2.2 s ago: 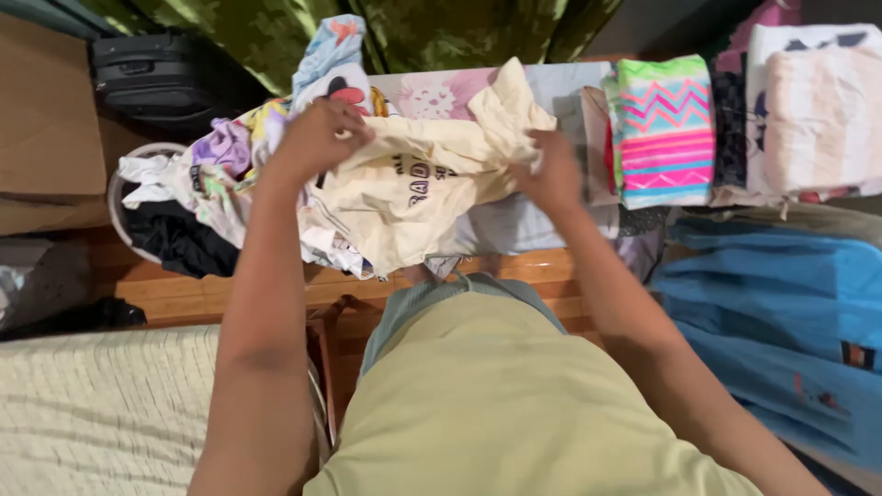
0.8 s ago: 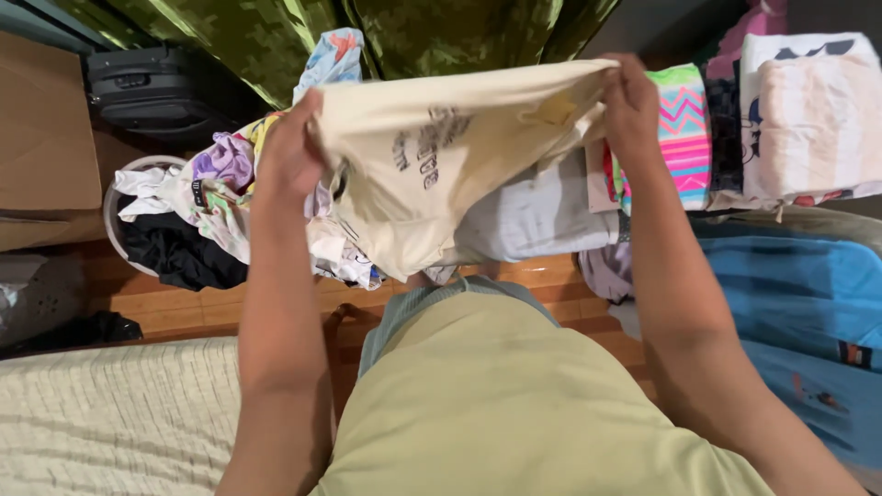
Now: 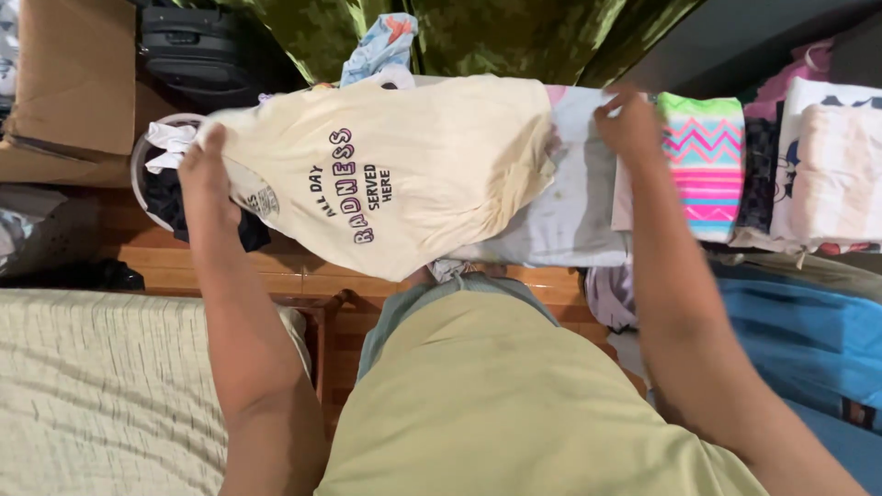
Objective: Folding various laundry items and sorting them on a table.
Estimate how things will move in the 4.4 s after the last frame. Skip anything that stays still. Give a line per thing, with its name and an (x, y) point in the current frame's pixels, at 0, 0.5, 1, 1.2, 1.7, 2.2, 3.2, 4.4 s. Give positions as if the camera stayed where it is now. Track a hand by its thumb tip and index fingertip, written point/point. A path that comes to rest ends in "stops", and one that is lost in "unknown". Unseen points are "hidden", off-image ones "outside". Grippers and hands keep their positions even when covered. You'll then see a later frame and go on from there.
cream T-shirt with printed lettering: (393, 172) (394, 177) (368, 175) (368, 178) (410, 131) outside (456, 151) (446, 163)
left hand: (219, 127)/(225, 132) (221, 142)/(250, 146) (148, 132)/(193, 122) (181, 143)/(196, 152) (193, 54)/(188, 75) unknown
right hand: (597, 111)/(610, 94) (547, 136)/(549, 149) (540, 110)/(538, 130) (488, 115)/(502, 130) (701, 66)/(695, 63) (832, 45)/(824, 22) (593, 218)/(617, 196) (562, 130)/(563, 112)

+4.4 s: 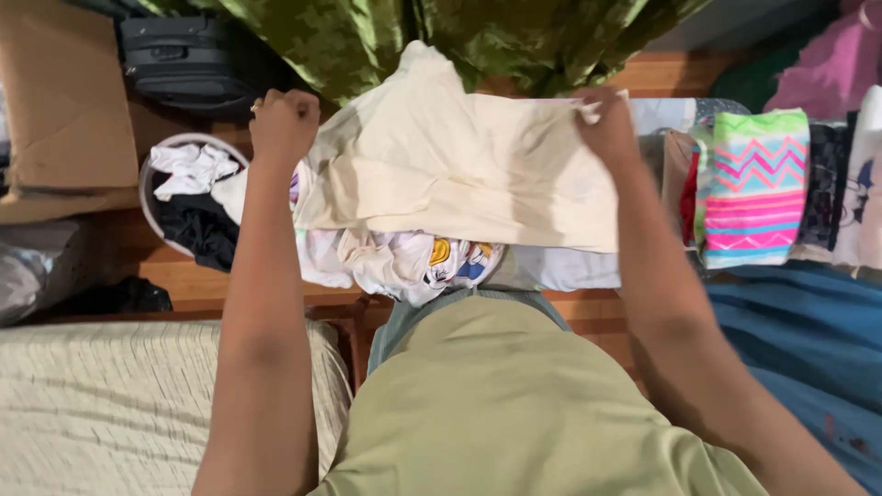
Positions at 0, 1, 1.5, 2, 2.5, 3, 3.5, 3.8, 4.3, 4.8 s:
cream T-shirt with printed lettering: (448, 165) (461, 163) (455, 197) (454, 191) (453, 200) (464, 196) (480, 199) (538, 224) (510, 215) (563, 218)
left hand: (316, 106)/(319, 103) (290, 92)/(290, 82) (295, 155)/(284, 166) (309, 152)/(286, 146) (327, 199)/(327, 193) (327, 149)/(296, 150) (321, 153)/(311, 141) (380, 157)/(375, 143) (420, 177)/(393, 169) (458, 182)/(444, 160)
right hand: (571, 118)/(571, 97) (663, 164)/(663, 164) (612, 208)/(612, 198) (614, 173)/(633, 168) (527, 201)/(526, 188) (607, 187)/(636, 176) (642, 199)/(659, 194) (704, 216)/(729, 208) (597, 225)/(615, 207) (662, 232)/(675, 225)

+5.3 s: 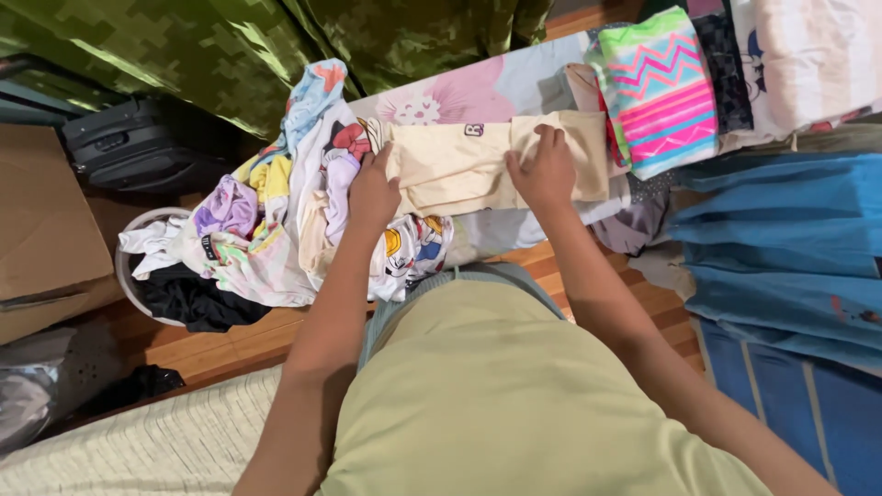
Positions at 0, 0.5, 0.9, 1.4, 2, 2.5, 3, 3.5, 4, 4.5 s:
cream T-shirt with printed lettering: (485, 165) (483, 168) (481, 166) (494, 165) (488, 168) (484, 175) (459, 158) (486, 165) (503, 162) (498, 171)
left hand: (398, 181)/(386, 143) (390, 186)/(380, 149) (426, 190)/(415, 158) (488, 147)/(490, 123) (498, 143)/(498, 136) (501, 147)/(499, 137) (496, 164)/(498, 151) (494, 158)/(487, 128) (473, 174)/(485, 168) (521, 149)/(517, 132)
right hand: (516, 151)/(538, 132) (518, 162)/(525, 146) (515, 168)/(523, 144) (525, 182)/(531, 175) (505, 198)/(513, 180) (514, 191)/(523, 179) (523, 175)/(532, 158) (568, 177)/(591, 177) (635, 155)/(616, 163) (574, 193)/(572, 200)

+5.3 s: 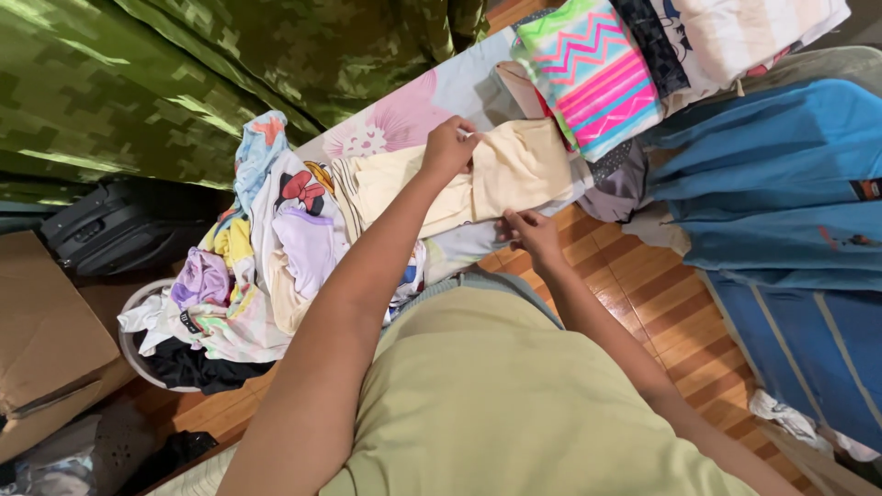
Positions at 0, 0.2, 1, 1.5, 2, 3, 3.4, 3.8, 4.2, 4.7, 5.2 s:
cream T-shirt with printed lettering: (466, 186) (468, 183) (415, 225) (417, 229) (420, 237) (643, 52) (681, 39) (682, 69) stops
lavender and cream bunny pillowcase: (300, 259) (300, 259) (300, 259) (300, 259) (300, 259) (300, 259) (300, 259) (300, 259) (362, 248) (432, 173) (457, 222)
left hand: (480, 140)/(474, 135) (476, 148)/(467, 135) (384, 202)/(395, 192) (387, 251)/(364, 208) (360, 228)/(331, 201) (570, 89)/(567, 81) (565, 127)/(564, 111) (412, 209)/(410, 200) (363, 296)/(326, 297) (293, 261)/(301, 252) (300, 231)/(303, 219)
right hand: (509, 211)/(508, 221) (533, 204)/(547, 219) (431, 264)/(419, 241) (409, 273)/(384, 240) (463, 180)/(440, 176) (643, 52)/outside (595, 100)/(608, 46) (470, 188)/(456, 175) (376, 223)/(374, 204) (602, 83)/(587, 80) (595, 81)/(593, 69)

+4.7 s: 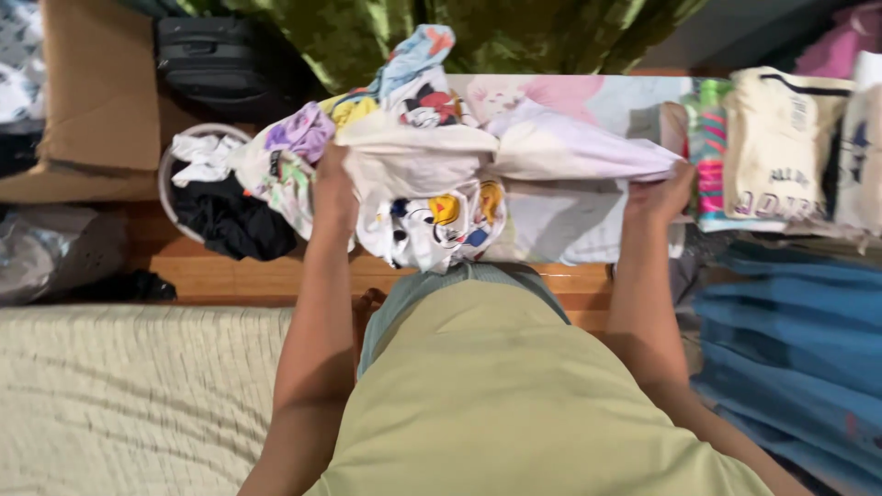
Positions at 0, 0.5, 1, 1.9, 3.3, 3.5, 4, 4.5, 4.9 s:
lavender and cream bunny pillowcase: (496, 152) (494, 203) (560, 211) (553, 219) (566, 96) (538, 134) (489, 87) (506, 139) (515, 140)
left hand: (343, 146)/(354, 144) (366, 123)/(373, 116) (498, 193)/(508, 189) (496, 189)/(492, 183) (586, 32)/(607, 19) (576, 48)/(596, 35) (486, 125)/(507, 111) (410, 176)/(430, 160) (381, 168)/(403, 155)
right hand: (682, 157)/(670, 149) (685, 145)/(688, 135) (512, 193)/(509, 184) (540, 184)/(533, 184) (533, 172)/(551, 156) (515, 252)/(509, 218) (480, 265)/(455, 237) (448, 264)/(430, 241) (505, 266)/(493, 248)

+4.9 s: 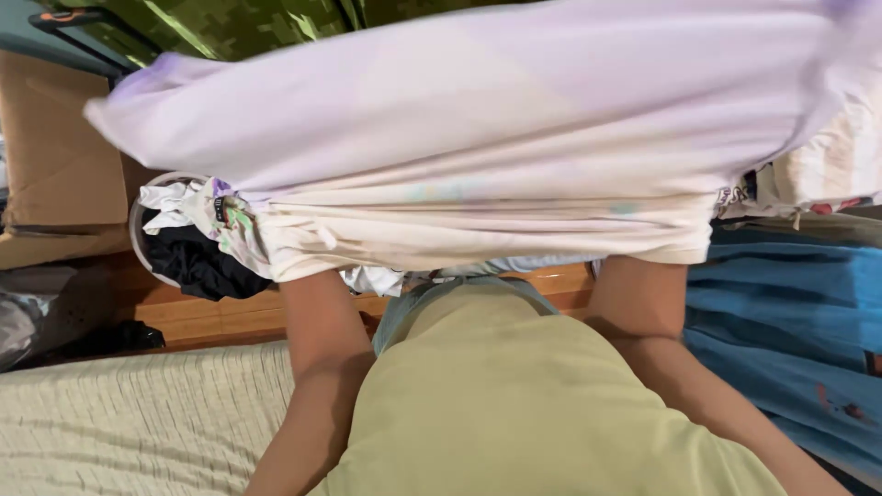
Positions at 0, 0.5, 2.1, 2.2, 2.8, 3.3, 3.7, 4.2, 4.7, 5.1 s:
lavender and cream bunny pillowcase: (482, 138) (481, 169) (360, 84) (383, 95) (422, 120) (422, 105) (397, 28) (445, 148) (441, 153) (435, 155)
left hand: (353, 184)/(373, 168) (375, 103)/(398, 94) (441, 262)/(462, 233) (506, 244)/(516, 223) (231, 126)/(219, 136) (225, 133)/(215, 148) outside (238, 241)/(212, 229) (260, 111)/(231, 136) (249, 93)/(242, 109)
right hand: (492, 262)/(477, 246) (476, 207)/(466, 193) unknown

